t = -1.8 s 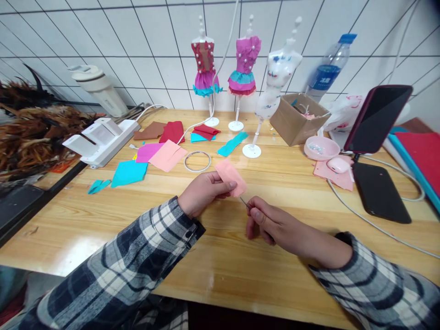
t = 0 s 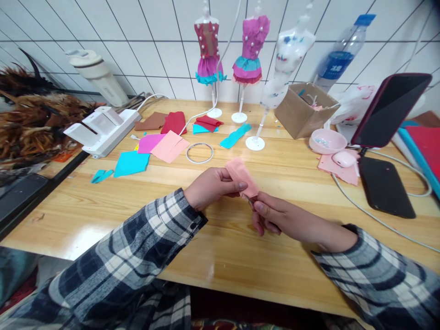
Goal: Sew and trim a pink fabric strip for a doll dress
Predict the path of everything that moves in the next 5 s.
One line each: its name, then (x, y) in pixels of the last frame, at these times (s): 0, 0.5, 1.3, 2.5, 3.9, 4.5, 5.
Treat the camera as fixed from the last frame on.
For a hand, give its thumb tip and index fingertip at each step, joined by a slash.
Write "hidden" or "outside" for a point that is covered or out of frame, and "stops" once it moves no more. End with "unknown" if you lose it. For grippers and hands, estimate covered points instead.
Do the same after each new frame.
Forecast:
folded pink fabric strip: (242, 176) (242, 175) (241, 173) (235, 166) (231, 161) (236, 164) (237, 165)
black thread snips: (252, 204) (253, 203) (257, 203) (283, 194) (256, 188) (251, 195) (252, 197)
left hand: (252, 186)/(247, 189) (252, 185)/(247, 188) (252, 183)/(248, 185) (246, 175)/(241, 180) (242, 165)/(239, 169) (248, 169)/(245, 172) (248, 171)/(244, 176)
right hand: (251, 202)/(244, 209) (252, 200)/(249, 211) (254, 198)/(255, 212) (259, 201)/(264, 200) (255, 188)/(251, 200) (247, 195)/(245, 204) (249, 194)/(246, 203)

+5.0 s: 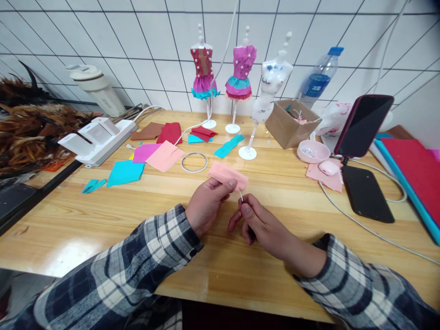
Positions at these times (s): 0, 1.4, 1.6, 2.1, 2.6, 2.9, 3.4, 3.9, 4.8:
left hand: (239, 181)/(236, 185) (238, 186)/(235, 187) (238, 184)/(234, 184) (240, 189)/(236, 190) (240, 188)/(236, 188) (239, 187)/(236, 187) (241, 191)/(237, 192) (239, 189)/(236, 190) (242, 192)/(238, 193)
right hand: (240, 203)/(239, 212) (244, 206)/(247, 219) (243, 208)/(249, 223) stops

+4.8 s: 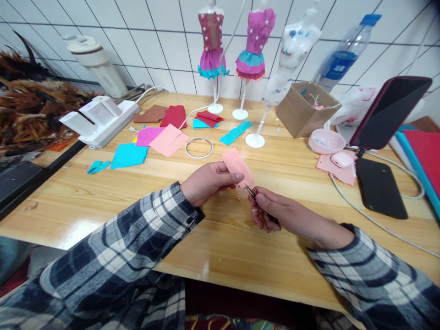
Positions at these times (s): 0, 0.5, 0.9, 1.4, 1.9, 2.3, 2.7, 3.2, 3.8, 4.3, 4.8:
folded pink fabric strip: (238, 167) (239, 169) (239, 169) (240, 170) (239, 168) (233, 160) (243, 164) (245, 171) (229, 162) (234, 165) (235, 166)
black thread snips: (256, 198) (254, 196) (254, 195) (254, 197) (254, 194) (259, 183) (275, 174) (277, 178) (254, 183) (251, 189) (249, 192)
left hand: (249, 178)/(244, 180) (249, 180)/(245, 180) (249, 181)/(245, 180) (251, 182)/(245, 181) (251, 180)/(245, 180) (243, 167)/(239, 169) (254, 173)/(250, 178) (261, 180)/(261, 179) (242, 165)/(241, 170) (250, 169)/(245, 179) (251, 170)/(245, 182)
right hand: (254, 194)/(256, 210) (253, 195)/(254, 209) (252, 195)/(255, 209) (252, 197)/(254, 208) (252, 194)/(258, 206) (258, 186)/(260, 200) (259, 176)/(258, 178) (257, 181)/(259, 185) (254, 184)/(248, 188) (248, 191)/(245, 195) (246, 193)/(244, 198)

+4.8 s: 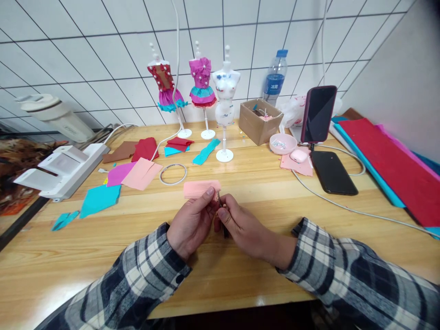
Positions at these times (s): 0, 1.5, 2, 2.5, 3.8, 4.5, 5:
folded pink fabric strip: (202, 189) (205, 190) (205, 191) (205, 191) (208, 191) (209, 192) (187, 178)
black thread snips: (222, 209) (223, 217) (224, 218) (224, 217) (228, 218) (229, 216) (253, 175)
left hand: (216, 189)/(216, 200) (219, 190)/(220, 206) (220, 190)/(221, 205) (221, 190)/(222, 203) (223, 193)/(224, 209) (224, 194)/(228, 210) (202, 180)/(201, 182)
right hand: (218, 210)/(219, 215) (222, 206)/(219, 215) (222, 207)/(219, 215) (221, 207)/(219, 216) (225, 204)/(222, 215) (224, 202)/(223, 213) (255, 166)/(249, 172)

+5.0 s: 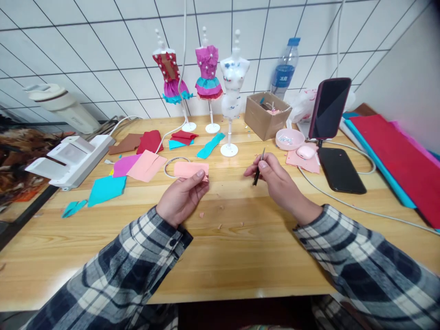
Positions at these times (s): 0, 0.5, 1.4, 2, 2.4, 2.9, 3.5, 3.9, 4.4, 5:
folded pink fabric strip: (191, 171) (184, 167) (173, 166) (173, 167) (159, 159) (162, 161) (163, 162) stops
black thread snips: (258, 169) (258, 182) stops
left hand: (206, 173)/(205, 175) (197, 169)/(196, 172) (184, 168)/(185, 167) (185, 170)/(185, 171) (173, 161)/(173, 163) (174, 163)/(173, 164) (176, 162)/(175, 163) stops
right hand: (261, 160)/(254, 166) (253, 170)/(250, 170) (211, 221)/(192, 211) (240, 235)/(222, 235) (239, 215)/(228, 214) (314, 34)/outside (221, 161)/(215, 161) (214, 189)/(203, 189) (230, 172)/(220, 168) (256, 146)/(260, 157)

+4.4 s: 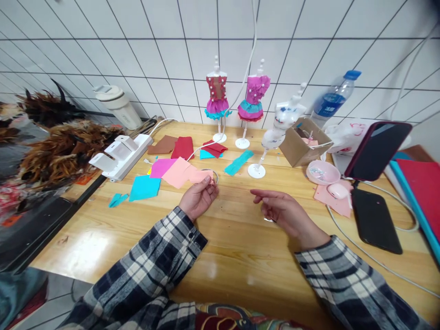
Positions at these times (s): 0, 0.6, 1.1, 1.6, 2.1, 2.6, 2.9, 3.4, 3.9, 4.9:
folded pink fabric strip: (200, 175) (201, 176) (214, 183) (242, 204) (242, 209) (234, 199) (230, 198) (235, 203) (237, 206) (237, 206)
black thread snips: (271, 219) (271, 219) (281, 219) (274, 204) (267, 212) (270, 216) (250, 232) (246, 240) stops
left hand: (210, 177)/(209, 180) (211, 178)/(211, 180) (224, 189)/(224, 187) (254, 219)/(249, 217) (256, 227)/(254, 223) (246, 210)/(242, 210) (243, 205)/(238, 205) (247, 211)/(240, 217) (248, 214)/(244, 221) (248, 215)/(245, 222)
right hand: (260, 201)/(250, 193) (293, 185)/(293, 194) (286, 214)/(287, 203) (269, 205)/(262, 202) (253, 223)/(255, 224) (264, 214)/(256, 215) (250, 225)/(240, 232) (246, 230)/(240, 236) stops

